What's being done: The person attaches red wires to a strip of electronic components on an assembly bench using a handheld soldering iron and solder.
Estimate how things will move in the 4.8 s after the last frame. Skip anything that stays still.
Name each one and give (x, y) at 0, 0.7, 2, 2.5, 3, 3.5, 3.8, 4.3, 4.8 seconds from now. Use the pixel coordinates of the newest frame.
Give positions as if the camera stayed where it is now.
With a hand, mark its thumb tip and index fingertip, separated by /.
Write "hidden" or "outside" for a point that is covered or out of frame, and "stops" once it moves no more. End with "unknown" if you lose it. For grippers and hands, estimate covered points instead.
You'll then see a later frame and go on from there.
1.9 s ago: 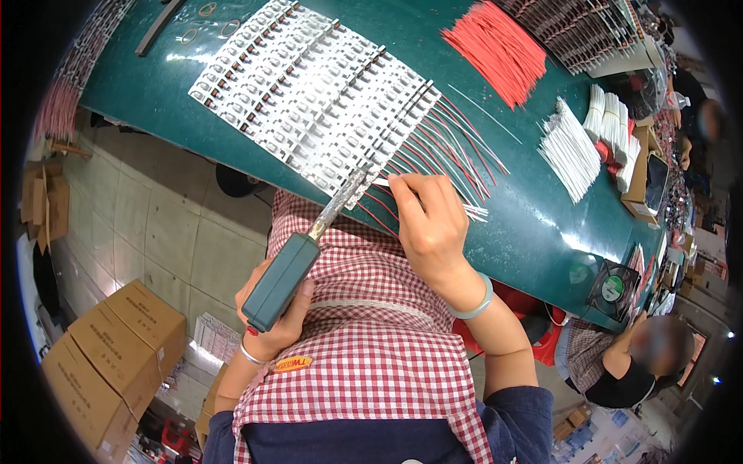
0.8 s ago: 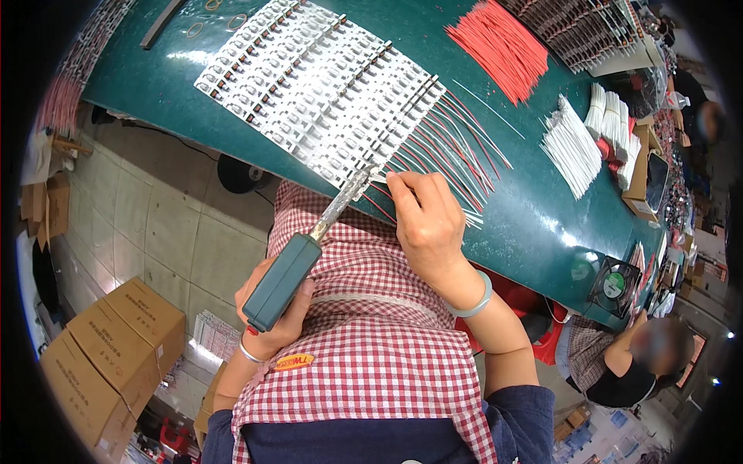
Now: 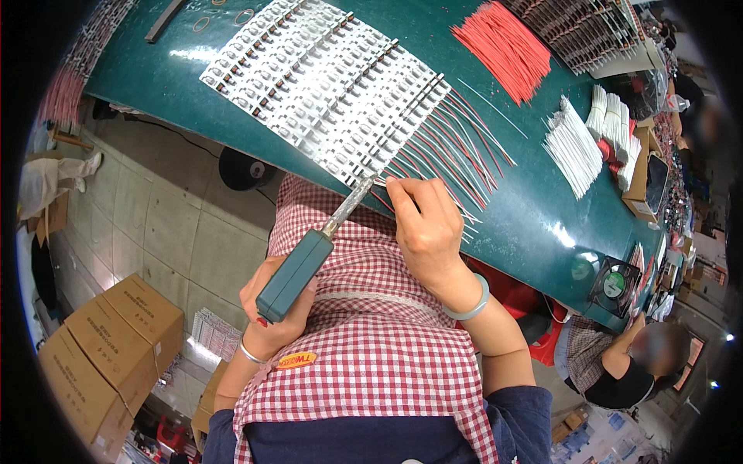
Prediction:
green-handled soldering iron: (310, 252) (296, 264) (290, 268) (300, 267) (284, 273) (260, 260) (261, 256) (273, 250) (272, 250)
small bunch of white wires: (466, 227) (463, 238) (456, 242) (455, 244) (456, 243) (448, 242) hidden hidden hidden
left hand: (310, 281)/(302, 268) (301, 294)/(292, 276) (297, 298)/(288, 281) (302, 293)/(293, 280) (297, 299)/(286, 284) (279, 287)/(267, 272) stops
right hand: (396, 200)/(396, 180) (395, 205)/(388, 188) (390, 218)/(383, 197) (389, 217)/(382, 196) (390, 217)/(382, 195) (372, 203)/(362, 185) (343, 181)/(336, 166) stops

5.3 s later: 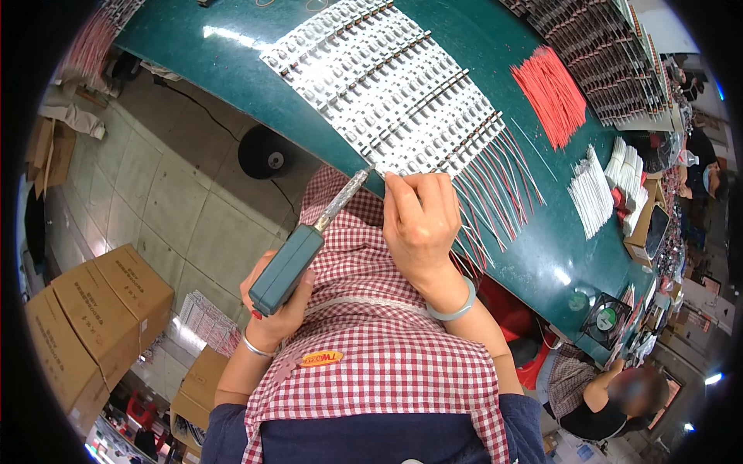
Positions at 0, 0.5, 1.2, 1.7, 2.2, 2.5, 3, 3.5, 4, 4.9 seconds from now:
green-handled soldering iron: (302, 247) (301, 248) (300, 248) (282, 238) (291, 241) (298, 235) (312, 235) (306, 236) (293, 234) (279, 203)
single white wire: (536, 148) (536, 148) (536, 148) (531, 144) (527, 137) (429, 188) (418, 188) (417, 190) (418, 209) hidden
left hand: (307, 280)/(299, 266) (307, 280)/(299, 267) (308, 278)/(299, 265) (296, 270)/(292, 254) (306, 272)/(298, 259) (312, 269)/(303, 255) (318, 268)/(309, 254) (315, 269)/(306, 257) (309, 267)/(300, 252) (296, 239)/(282, 215)
right hand: (391, 187)/(393, 176) (391, 187)/(393, 178) (391, 189)/(393, 177) (525, 144)/(530, 139) (519, 135)/(522, 134) (406, 175)/(413, 173) (399, 178)/(407, 177) (400, 178)/(408, 178) (427, 171)/(430, 165) (563, 195)/(572, 183)

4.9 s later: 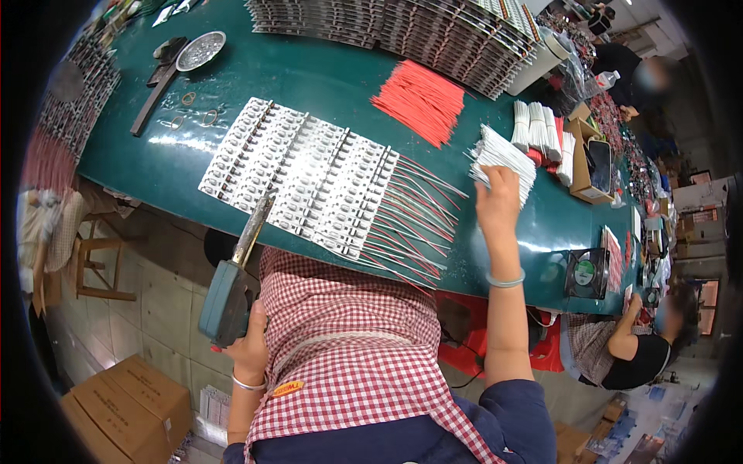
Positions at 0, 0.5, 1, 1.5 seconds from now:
green-handled soldering iron: (232, 278) (241, 276) (255, 273) (274, 256)
left hand: (253, 303)/(237, 287) (262, 302)/(246, 286) (274, 297)/(263, 288) (289, 285)/(276, 275)
right hand: (478, 184)/(480, 169) (493, 177)/(492, 171) (501, 170)/(498, 164) (489, 173)/(489, 175)

